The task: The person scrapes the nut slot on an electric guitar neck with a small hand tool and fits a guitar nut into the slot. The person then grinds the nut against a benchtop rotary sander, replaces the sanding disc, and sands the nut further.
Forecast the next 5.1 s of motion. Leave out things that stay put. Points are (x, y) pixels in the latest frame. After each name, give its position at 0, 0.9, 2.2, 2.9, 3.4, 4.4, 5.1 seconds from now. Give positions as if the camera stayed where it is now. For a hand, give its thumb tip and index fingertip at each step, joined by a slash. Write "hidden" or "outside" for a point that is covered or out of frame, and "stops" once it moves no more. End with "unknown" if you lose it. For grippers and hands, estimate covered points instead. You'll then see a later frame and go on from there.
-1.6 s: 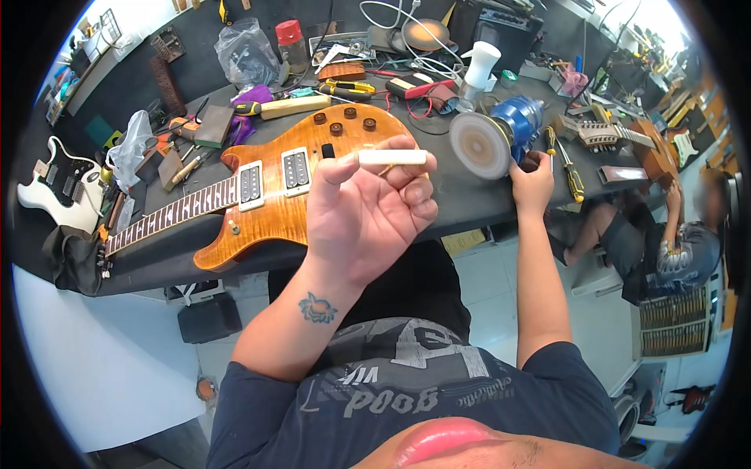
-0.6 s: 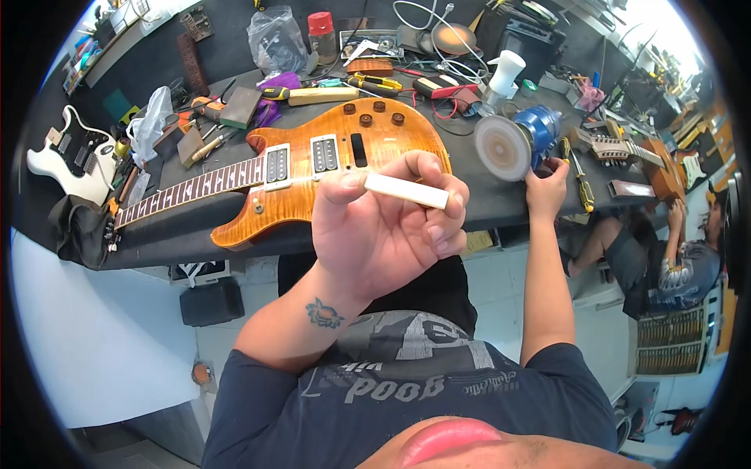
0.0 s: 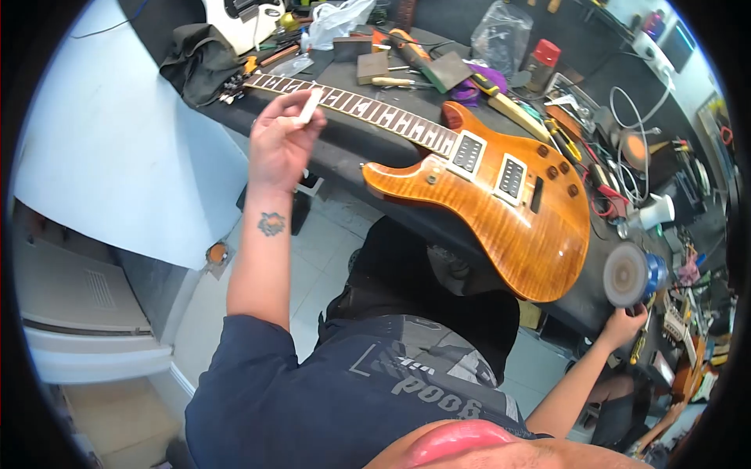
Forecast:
white guitar nut: (311, 106) (238, 87) (246, 80) (250, 78) (251, 77) (239, 82) (244, 81)
left hand: (295, 121)/(309, 89) (239, 91)/(239, 82) (240, 90)/(248, 74) (245, 90)/(247, 75) (246, 90)/(246, 75) (234, 84)/(234, 86) (242, 86)/(241, 79)

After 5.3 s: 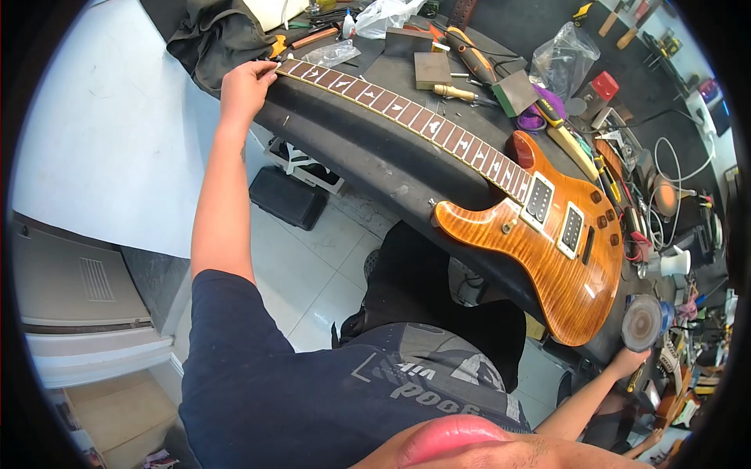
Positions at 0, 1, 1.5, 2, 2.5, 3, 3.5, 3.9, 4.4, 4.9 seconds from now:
white guitar nut: (276, 67) (280, 64) (283, 62) (284, 60) (300, 90) (443, 156) (613, 366) (609, 375) hidden hidden
left hand: (274, 73)/(273, 63) (273, 74)/(276, 60) (276, 72)/(281, 54) (277, 70)/(280, 63) (301, 102)/(284, 65) (449, 172)/(453, 122) (601, 367)/(622, 366) (602, 374)/(616, 377) unknown

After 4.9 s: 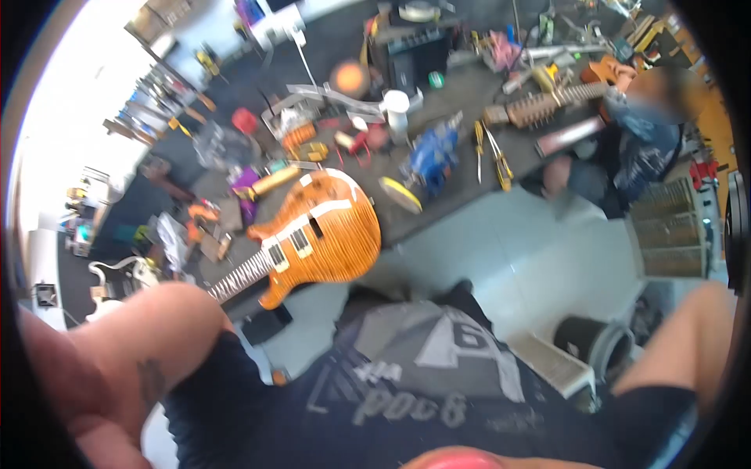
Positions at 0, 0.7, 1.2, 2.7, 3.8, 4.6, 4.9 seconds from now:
reddish-brown sanding disc: hidden hidden hidden hidden (490, 199) (407, 270) (399, 273)

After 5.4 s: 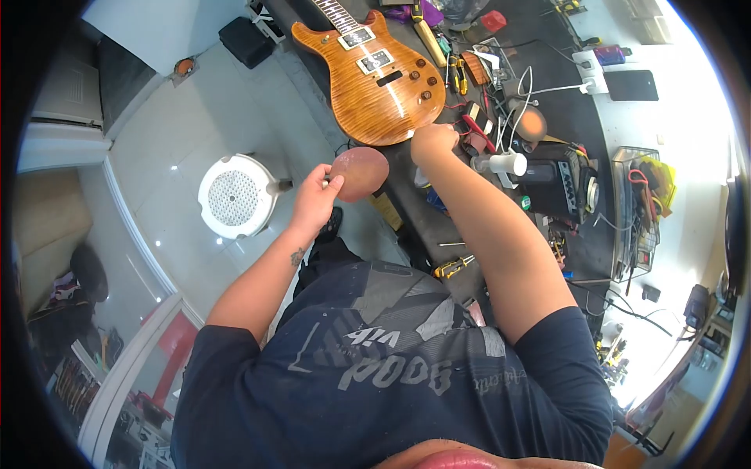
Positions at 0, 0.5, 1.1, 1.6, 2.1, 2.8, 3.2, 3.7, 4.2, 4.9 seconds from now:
worn whitish sanding disc: (421, 175) (426, 170) (450, 129) (469, 97) (477, 89) stops
reddish-brown sanding disc: (359, 174) (341, 185) (339, 168) (339, 181) (405, 160) (426, 164) (426, 165) (429, 165) stops
left hand: (340, 177)/(341, 175) (325, 187)/(324, 186) (318, 169)/(319, 170) (320, 183)/(320, 185) (391, 159)/(391, 163) (414, 158)/(410, 164) (416, 161)/(410, 163) (420, 163)/(413, 167) (417, 167)/(412, 161) (335, 216)/(339, 214)
right hand: (423, 152)/(429, 141) (429, 151)/(442, 144) (401, 144)/(405, 142) (500, 97)/(507, 98) (461, 152)/(457, 151) (448, 162)/(447, 160) (440, 165)/(447, 161) (440, 165)/(447, 161) (440, 163)/(446, 161) (427, 168)/(433, 152)

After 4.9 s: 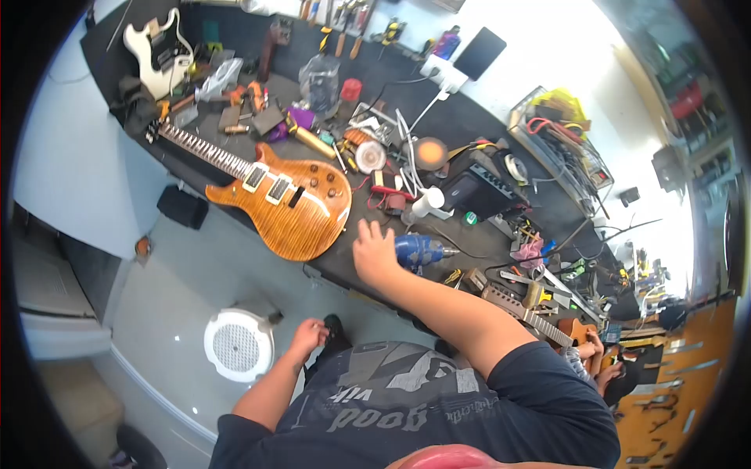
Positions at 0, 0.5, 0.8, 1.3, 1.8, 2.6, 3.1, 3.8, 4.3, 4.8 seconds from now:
white guitar nut: hidden (306, 325) (317, 361) (422, 400) (411, 337) (339, 215) (336, 218) (338, 260) (361, 253) (363, 253)
left hand: (318, 326)/(321, 322) (302, 317)/(304, 299) (303, 367)/(311, 342) (412, 404)/(437, 380) (403, 335)/(425, 307) (337, 208)/(347, 202) (331, 212)/(343, 204) (335, 260)/(338, 247) (358, 256)/(361, 249) (361, 256)/(363, 249)
right hand: (358, 253)/(357, 236) (368, 331)/(369, 324) (429, 384)/(437, 380) (415, 422)/(417, 425) (411, 407)/(408, 410) (265, 326)/(267, 329) (288, 325)/(290, 327) (366, 293)/(366, 292) (399, 277)/(406, 277) (402, 275)/(407, 274)

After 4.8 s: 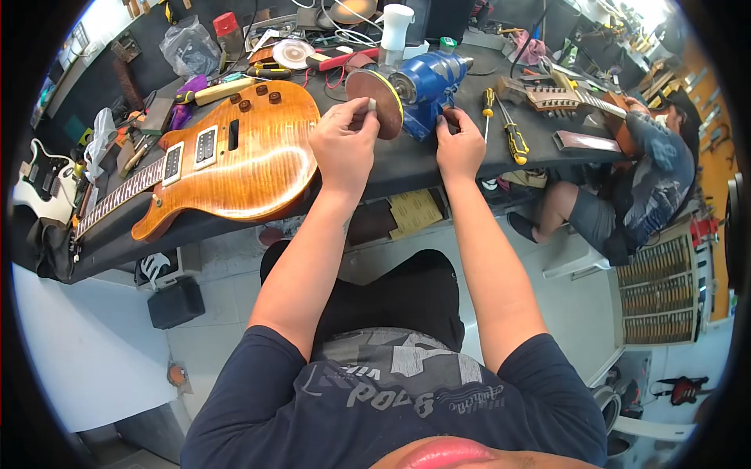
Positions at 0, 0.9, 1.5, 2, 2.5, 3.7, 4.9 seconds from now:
white guitar nut: (372, 106) (373, 105) (373, 114) (376, 117) (382, 115) (389, 112) (387, 111)
left hand: (372, 113)/(368, 100) (370, 111)/(368, 97) (371, 123)/(369, 110) (375, 127)/(373, 113) (379, 126)/(378, 111) (385, 123)/(385, 109) (384, 122)/(383, 107)

